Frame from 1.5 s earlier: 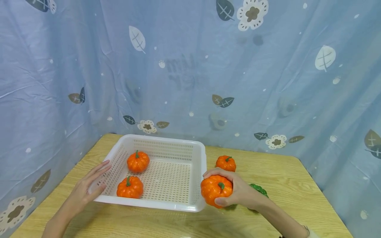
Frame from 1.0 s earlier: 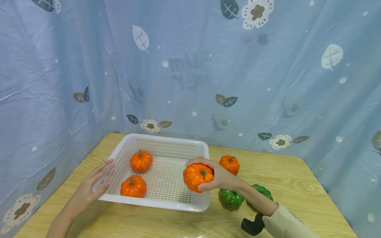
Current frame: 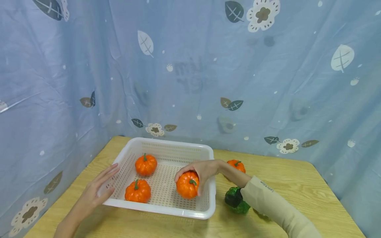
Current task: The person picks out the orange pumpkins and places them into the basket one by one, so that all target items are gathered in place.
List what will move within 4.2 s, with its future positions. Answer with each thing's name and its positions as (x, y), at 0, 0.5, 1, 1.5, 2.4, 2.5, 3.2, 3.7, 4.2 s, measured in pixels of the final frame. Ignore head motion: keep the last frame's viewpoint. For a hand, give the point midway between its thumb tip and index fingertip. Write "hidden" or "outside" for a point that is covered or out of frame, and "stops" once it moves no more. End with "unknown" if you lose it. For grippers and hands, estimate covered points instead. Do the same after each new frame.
orange pumpkin: (188, 185) (188, 196) stops
right hand: (187, 190) (187, 201) (187, 204) (186, 206) (187, 200) (187, 200) (195, 176) (228, 157) (239, 157)

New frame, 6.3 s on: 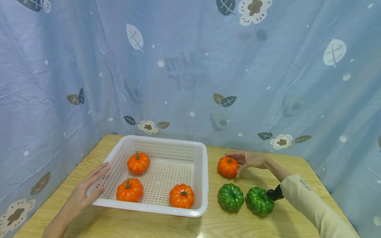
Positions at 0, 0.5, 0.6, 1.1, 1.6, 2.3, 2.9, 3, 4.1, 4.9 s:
orange pumpkin: (228, 167) (234, 169) (235, 169) (235, 170) (234, 169) (243, 165) (248, 165) (248, 167) (237, 174) (201, 153)
right hand: (233, 164) (239, 165) (241, 165) (243, 167) (239, 167) (248, 164) (252, 165) (253, 166) (234, 172) (198, 152)

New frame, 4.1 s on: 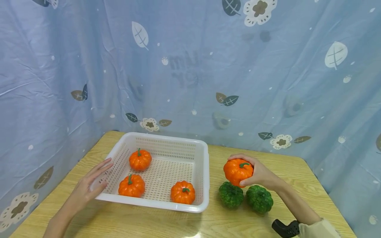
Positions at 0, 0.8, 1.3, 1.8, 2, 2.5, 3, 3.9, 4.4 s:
orange pumpkin: (238, 172) (203, 151) (196, 145) (191, 147) (192, 148) (190, 154) (187, 159) (186, 166) (186, 167)
right hand: (235, 170) (199, 150) (193, 145) (189, 146) (190, 149) (188, 156) (185, 162) (186, 169) (185, 170)

